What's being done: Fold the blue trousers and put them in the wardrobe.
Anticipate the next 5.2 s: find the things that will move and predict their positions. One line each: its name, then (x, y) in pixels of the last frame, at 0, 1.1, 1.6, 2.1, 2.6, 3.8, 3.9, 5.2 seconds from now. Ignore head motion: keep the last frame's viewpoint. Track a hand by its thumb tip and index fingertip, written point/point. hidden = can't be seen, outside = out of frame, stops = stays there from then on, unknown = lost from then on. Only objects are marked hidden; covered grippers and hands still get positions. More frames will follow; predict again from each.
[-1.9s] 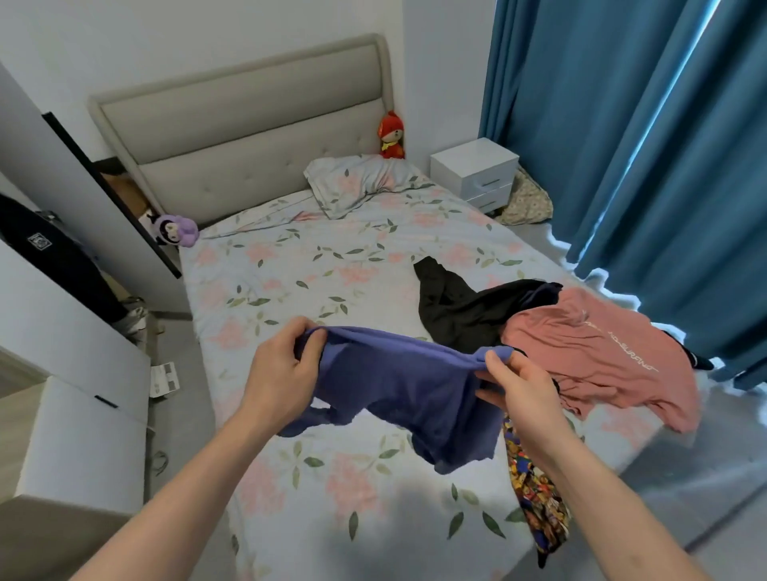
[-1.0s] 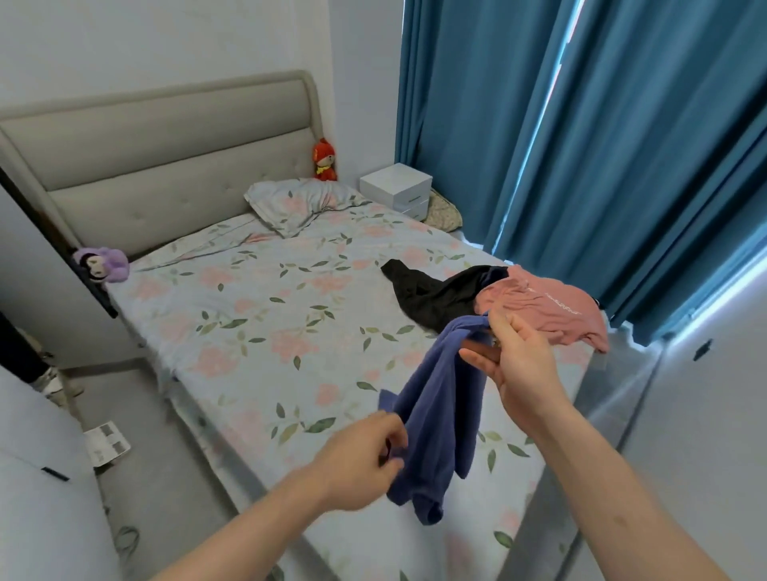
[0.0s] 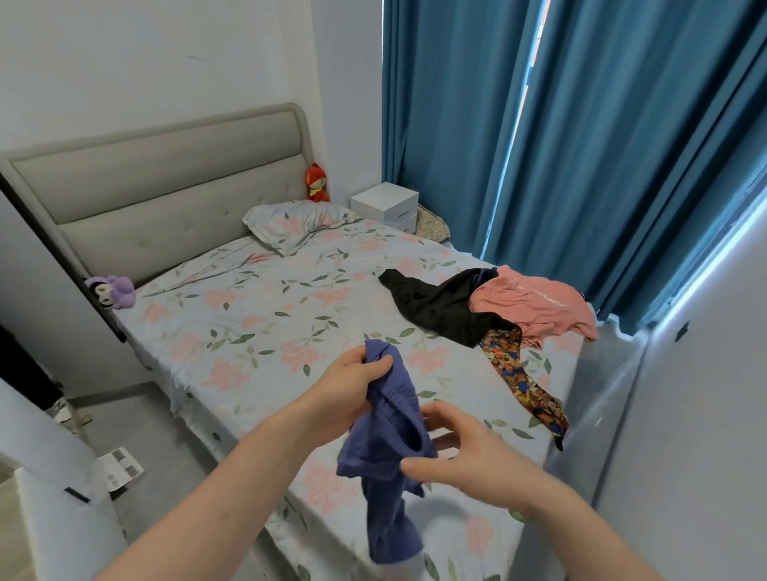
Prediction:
blue trousers: (387, 437) (411, 461) (402, 433) (405, 431) (385, 335) (389, 402) (389, 417) (408, 431)
left hand: (389, 359)/(396, 361) (363, 376)/(352, 395) (413, 350)/(425, 347) (312, 385)/(318, 385) (345, 260)/(351, 263) (330, 445)/(323, 445) (329, 471)/(322, 470) (408, 501)/(419, 490)
right hand: (400, 467)/(402, 426) (468, 401)/(454, 377) (437, 405)/(436, 402) (475, 403)/(476, 412) (468, 292)/(459, 286) (415, 477)/(424, 483) (409, 504)/(420, 509) (451, 573)/(438, 553)

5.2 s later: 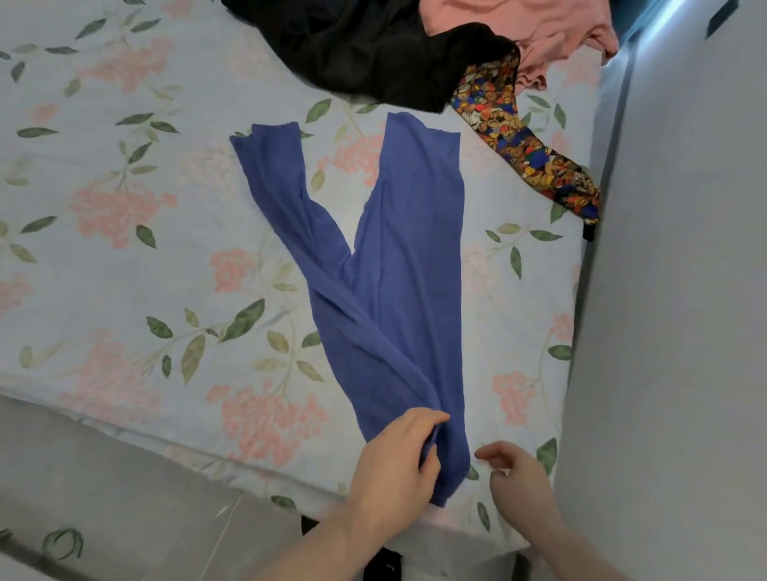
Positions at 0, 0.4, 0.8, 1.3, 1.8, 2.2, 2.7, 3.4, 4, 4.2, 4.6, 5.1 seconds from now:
blue trousers: (389, 309) (393, 307) (393, 306) (396, 294) (390, 282) (376, 260) (403, 262) (394, 227) (411, 250) (410, 249) (408, 249) (404, 285)
left hand: (432, 442)/(445, 413) (445, 475)/(466, 451) (323, 363)/(333, 342) (299, 317)/(292, 292) (344, 270)/(277, 233) (348, 268)/(272, 225) (347, 267)/(270, 224) (348, 265)/(269, 227) (349, 266)/(270, 226) (350, 266)/(270, 226) (348, 267)/(270, 226) (343, 272)/(274, 222)
right hand: (507, 482)/(479, 462) (506, 462)/(484, 445) (387, 355)/(407, 333) (444, 304)/(439, 320) (398, 274)/(408, 250) (378, 204)/(378, 219) (440, 206)/(451, 203) (409, 120)/(405, 127) (454, 138)/(463, 139) (436, 147)/(471, 128) (428, 135)/(430, 141) (420, 155)/(418, 158)

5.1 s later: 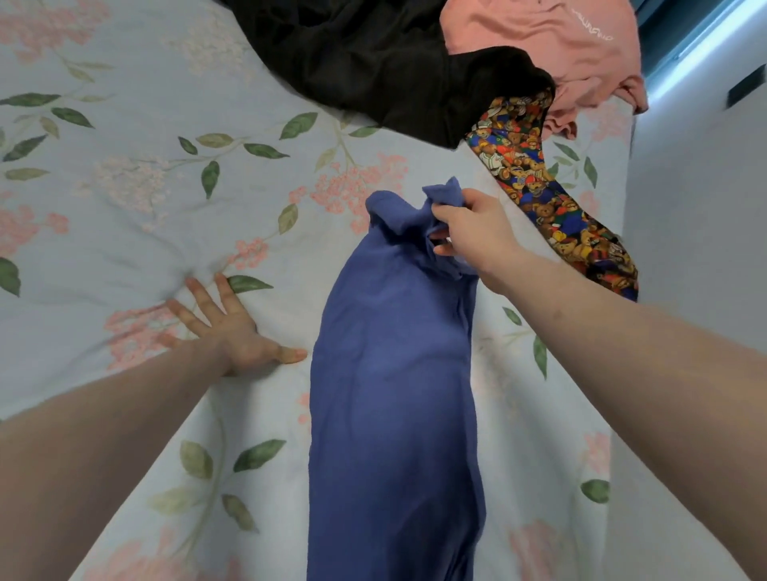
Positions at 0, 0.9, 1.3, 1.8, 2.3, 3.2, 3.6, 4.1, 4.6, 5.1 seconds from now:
blue trousers: (398, 389) (430, 570) (415, 579) (402, 560) (400, 541) (403, 505) outside outside outside outside
left hand: (310, 353)/(216, 272) (370, 433)/(422, 416) outside outside (368, 389)/(335, 341) (344, 348)/(341, 353) (323, 498)/(353, 485) outside outside/(307, 510) outside/(320, 571)
right hand: (437, 207)/(433, 210) (553, 475)/(507, 466) outside outside (449, 407)/(493, 363) (483, 379)/(472, 380) (509, 517)/(484, 510) outside (423, 546)/(478, 488) (444, 579)/(462, 527)

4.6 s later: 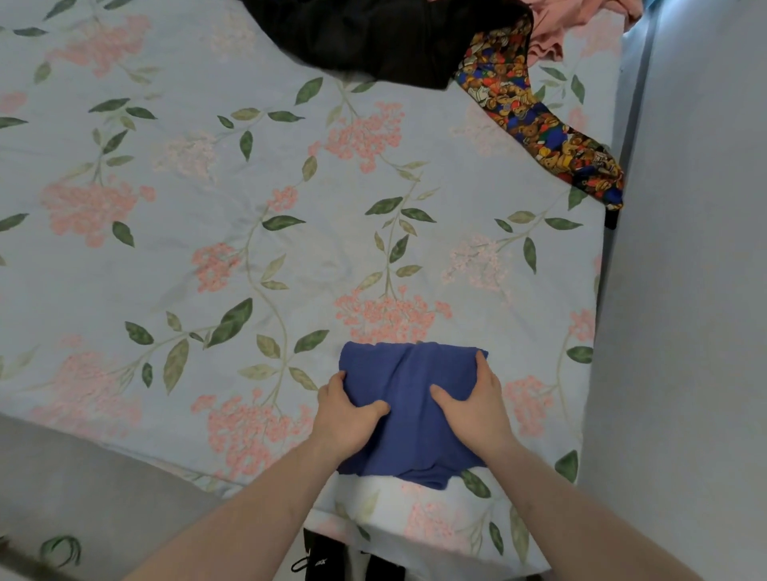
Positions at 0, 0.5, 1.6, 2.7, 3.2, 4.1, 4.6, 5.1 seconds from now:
blue trousers: (411, 410) (410, 416) outside hidden hidden hidden hidden hidden
left hand: (389, 405)/(348, 372) (366, 413)/(361, 406) outside/(187, 507) unknown
right hand: (431, 382)/(475, 351) (450, 407)/(464, 378) (433, 557)/(457, 454) unknown

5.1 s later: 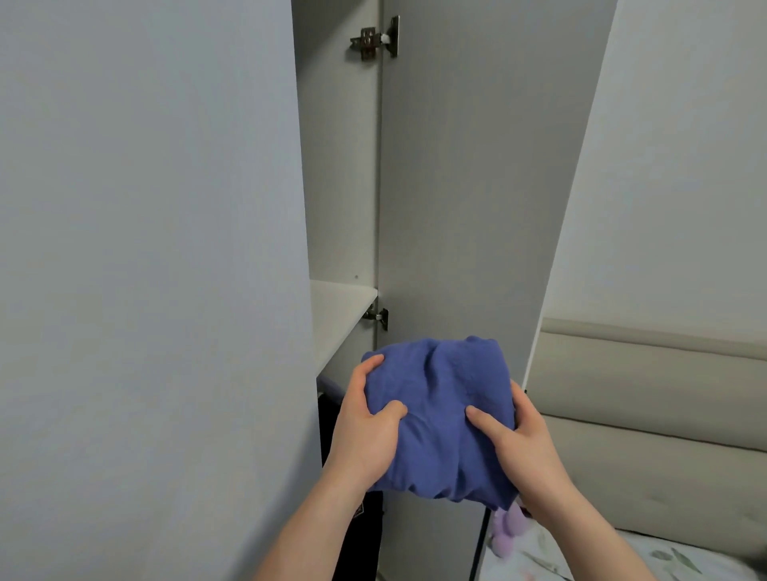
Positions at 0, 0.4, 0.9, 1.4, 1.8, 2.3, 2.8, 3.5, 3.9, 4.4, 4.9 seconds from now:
blue trousers: (439, 417) (423, 349) (383, 299) (329, 272) (307, 285) (299, 288) (276, 289) (291, 286) stops
left hand: (396, 404)/(387, 354) (386, 341)/(374, 301) (361, 304)/(343, 272) (316, 280)/(284, 261) (300, 283)/(260, 274) (296, 298)/(276, 286) (309, 287)/(282, 281) (344, 316)/(323, 296) (353, 340)/(338, 323) (371, 361)/(356, 329) (454, 431)/(457, 404)
right hand: (469, 407)/(478, 375) (450, 336)/(459, 310) (402, 285)/(403, 268) (340, 257)/(334, 246) (307, 267)/(307, 252) (290, 295)/(280, 282) (276, 289)/(270, 282) (337, 289)/(324, 279) (375, 306)/(363, 292) (454, 375)/(446, 355) (531, 449)/(522, 427)

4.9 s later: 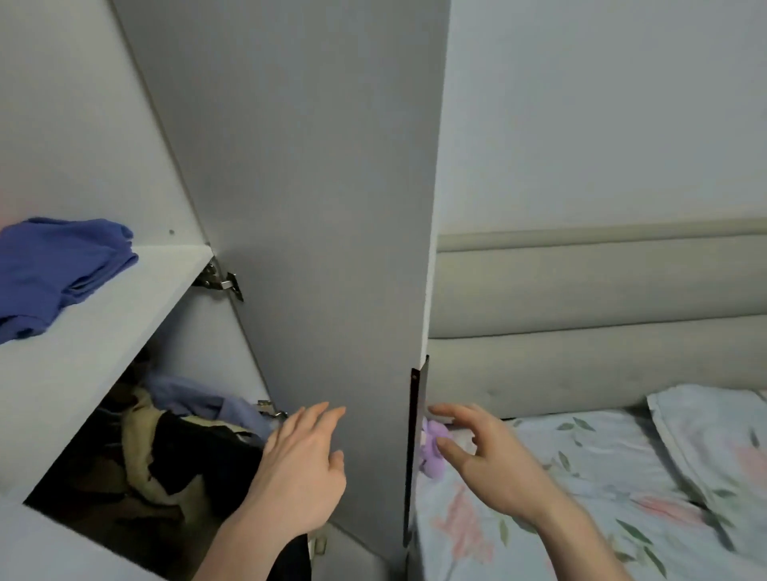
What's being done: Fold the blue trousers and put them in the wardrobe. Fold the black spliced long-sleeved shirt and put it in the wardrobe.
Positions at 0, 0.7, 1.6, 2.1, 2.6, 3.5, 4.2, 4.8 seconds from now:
left hand: (340, 441)/(342, 395) outside/(549, 578) unknown
right hand: (440, 437)/(428, 408) outside unknown

